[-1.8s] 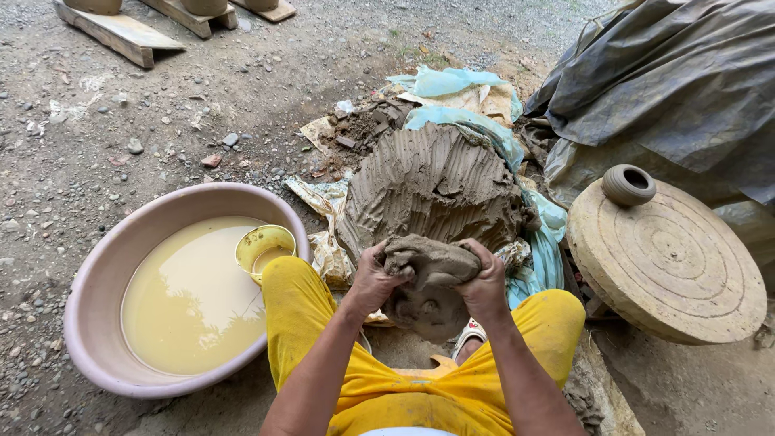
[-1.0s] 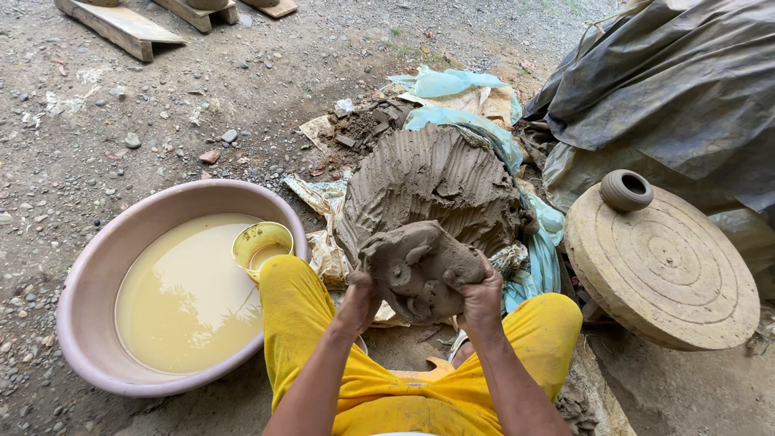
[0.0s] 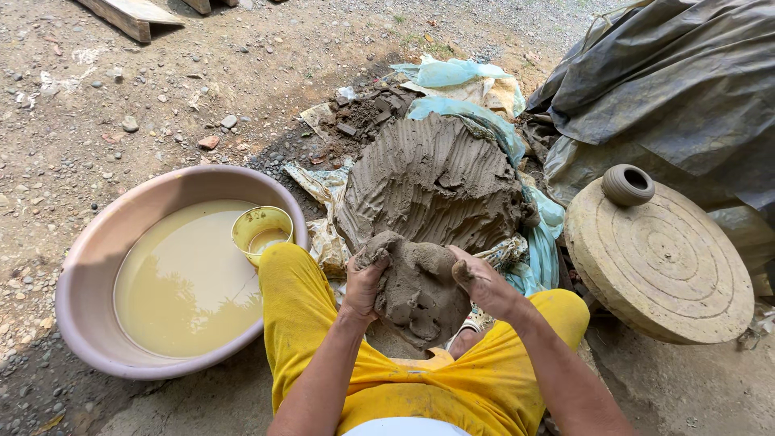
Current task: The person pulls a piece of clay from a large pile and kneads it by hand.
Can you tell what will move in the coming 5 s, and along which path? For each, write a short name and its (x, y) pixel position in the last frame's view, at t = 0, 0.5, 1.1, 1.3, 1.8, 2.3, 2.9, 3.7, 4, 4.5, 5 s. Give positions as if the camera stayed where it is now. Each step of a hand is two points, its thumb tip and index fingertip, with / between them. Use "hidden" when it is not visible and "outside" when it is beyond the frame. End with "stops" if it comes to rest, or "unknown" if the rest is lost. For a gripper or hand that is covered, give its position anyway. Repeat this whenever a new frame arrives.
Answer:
hand-sized lump of wet brown clay: (418, 286) (408, 280) (402, 279) (405, 282) (399, 280) (410, 293) (405, 289) (420, 279) (423, 269) (418, 272) (428, 263)
left hand: (388, 255)/(392, 242) (378, 256)/(378, 242) (386, 263)/(377, 247) (393, 266)/(384, 250) (383, 260)/(376, 247) (392, 268)/(384, 255) (384, 267)/(383, 252) (355, 273)/(374, 242) (423, 292)/(400, 244) (398, 261)/(384, 242) (413, 275)/(396, 239)
right hand: (462, 270)/(433, 243) (441, 307)/(442, 281) (433, 301)/(432, 272) (434, 307)/(436, 282) (542, 286)/(537, 276) (475, 223)/(496, 160) (421, 287)/(427, 252) (451, 285)/(451, 258) (454, 286)/(472, 248) (437, 324)/(469, 252) (455, 275)/(462, 250)

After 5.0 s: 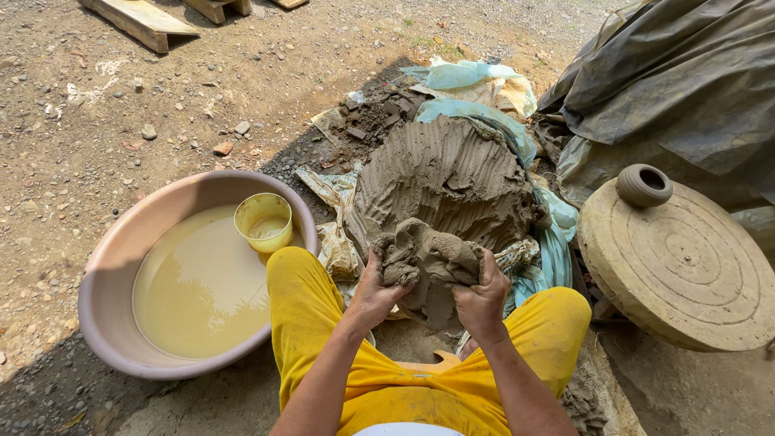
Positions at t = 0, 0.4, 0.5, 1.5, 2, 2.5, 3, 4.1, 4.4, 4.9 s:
hand-sized lump of wet brown clay: (429, 264) (427, 261) (428, 262) (430, 288) (416, 282) (415, 278) (408, 281) (403, 285) (407, 281) (409, 284)
left hand: (413, 277)/(396, 241) (414, 297)/(384, 245) (416, 297)/(379, 241) (400, 267)/(389, 253) (398, 268)/(389, 251) (401, 271)/(390, 254) (394, 270)/(384, 253) (391, 273)/(384, 260) (393, 271)/(386, 256) (401, 274)/(391, 259)
right hand: (455, 276)/(461, 251) (451, 275)/(456, 255) (453, 278)/(456, 258) (473, 278)/(488, 227) (433, 304)/(433, 273) (414, 307)/(431, 278) (439, 328)/(438, 300) (414, 296)/(407, 270) (419, 302)/(414, 277) (429, 299)/(419, 267)

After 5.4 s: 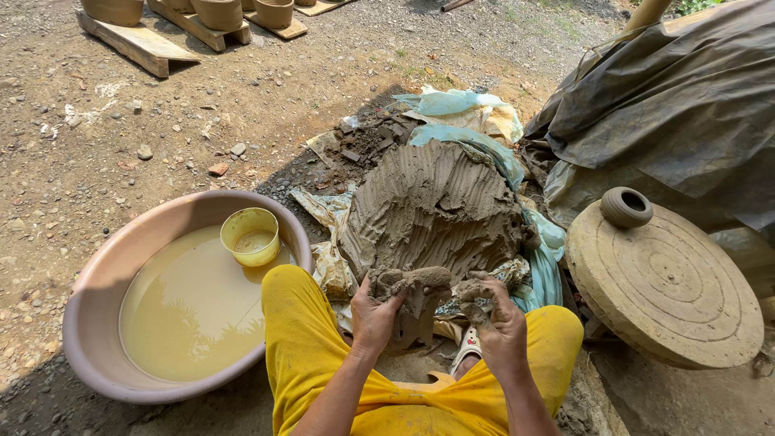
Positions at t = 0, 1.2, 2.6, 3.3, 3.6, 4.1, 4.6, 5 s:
hand-sized lump of wet brown clay: (413, 299) (438, 278) (428, 284) (420, 302) (424, 301) (435, 284) (431, 287) (426, 273)
left hand: (405, 289)/(393, 272) (363, 277)/(359, 252) (365, 275)/(391, 260) (426, 301)/(421, 282) (413, 287)/(409, 272) (361, 305)/(382, 260) (430, 303)/(423, 264) (401, 266)/(403, 249)
right hand: (460, 314)/(460, 290) (464, 293)/(482, 267) (448, 278)/(460, 261) (440, 314)/(441, 273) (469, 320)/(473, 245) (475, 289)/(479, 264) (445, 276)/(442, 256) (468, 287)/(499, 193)

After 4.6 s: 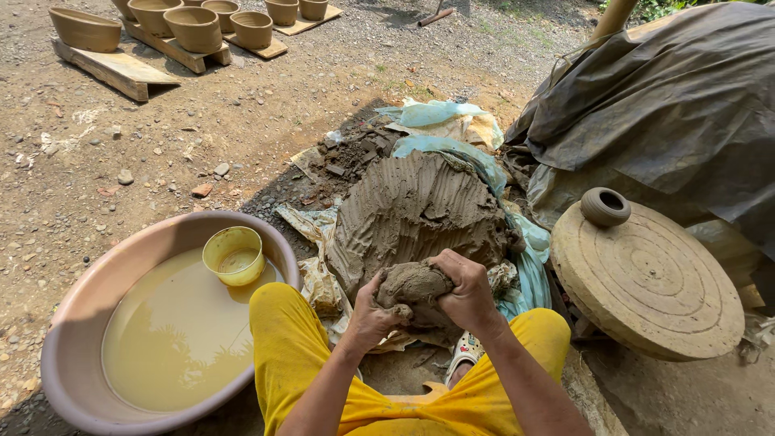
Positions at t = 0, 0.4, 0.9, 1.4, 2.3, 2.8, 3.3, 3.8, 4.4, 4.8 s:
hand-sized lump of wet brown clay: (417, 293) (412, 280) (427, 269) (412, 292) (420, 301) (412, 301) (413, 288) (431, 288) (416, 306) (422, 274)
left hand: (417, 309)/(409, 271) (386, 274)/(388, 257) (368, 282)/(389, 258) (397, 285)/(393, 265) (391, 295)/(395, 245) (407, 295)/(405, 278) (384, 273)/(383, 260) (386, 282)/(379, 236) (413, 306)/(403, 276) (415, 297)/(378, 241)
right hand: (430, 282)/(426, 262) (452, 291)/(477, 197) (449, 281)/(462, 251) (434, 309)/(444, 263) (427, 305)/(440, 282) (429, 306)/(437, 274) (415, 314)/(442, 270) (452, 298)/(463, 276) (421, 315)/(422, 288) (436, 296)/(451, 262)

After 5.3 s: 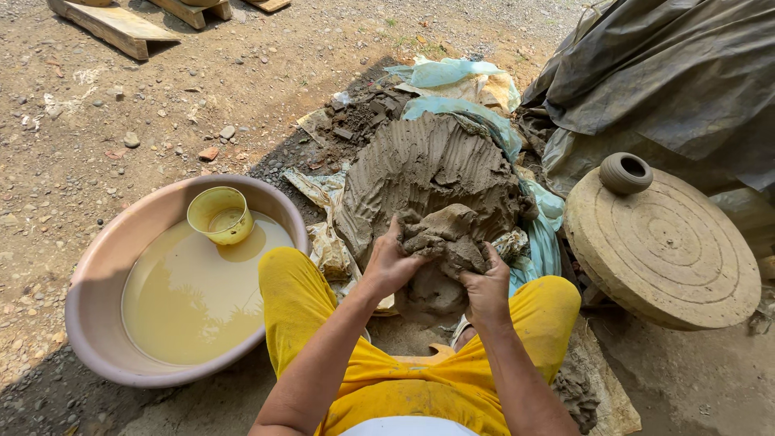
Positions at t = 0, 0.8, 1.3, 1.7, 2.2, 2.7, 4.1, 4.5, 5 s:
hand-sized lump of wet brown clay: (441, 252) (439, 250) (460, 249) (455, 246) (460, 252) (448, 271) (422, 273) (414, 269) (447, 243)
left hand: (432, 253)/(413, 221) (422, 255)/(412, 232) (444, 290)/(424, 237) (443, 270)/(428, 240) (425, 278)/(391, 226) (439, 284)/(437, 250) (421, 296)/(414, 253) (404, 268)/(396, 241) (415, 297)/(399, 227)
right hand: (453, 268)/(462, 237) (452, 290)/(477, 238) (468, 261)/(485, 237) (462, 263)/(481, 236) (467, 273)/(484, 250) (450, 284)/(466, 257) (426, 290)/(433, 266) (468, 296)/(484, 204) (483, 263)/(507, 229)

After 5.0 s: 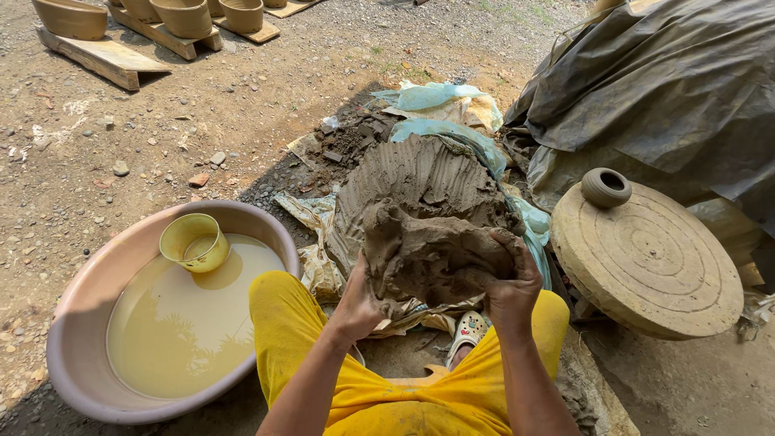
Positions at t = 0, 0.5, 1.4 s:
hand-sized lump of wet brown clay: (434, 256) (421, 273) (421, 294)
left hand: (404, 310)/(387, 242) (415, 300)/(392, 250) (378, 302)/(405, 267)
right hand: (469, 273)/(490, 239) (451, 289)/(471, 254) (449, 304)/(452, 277)

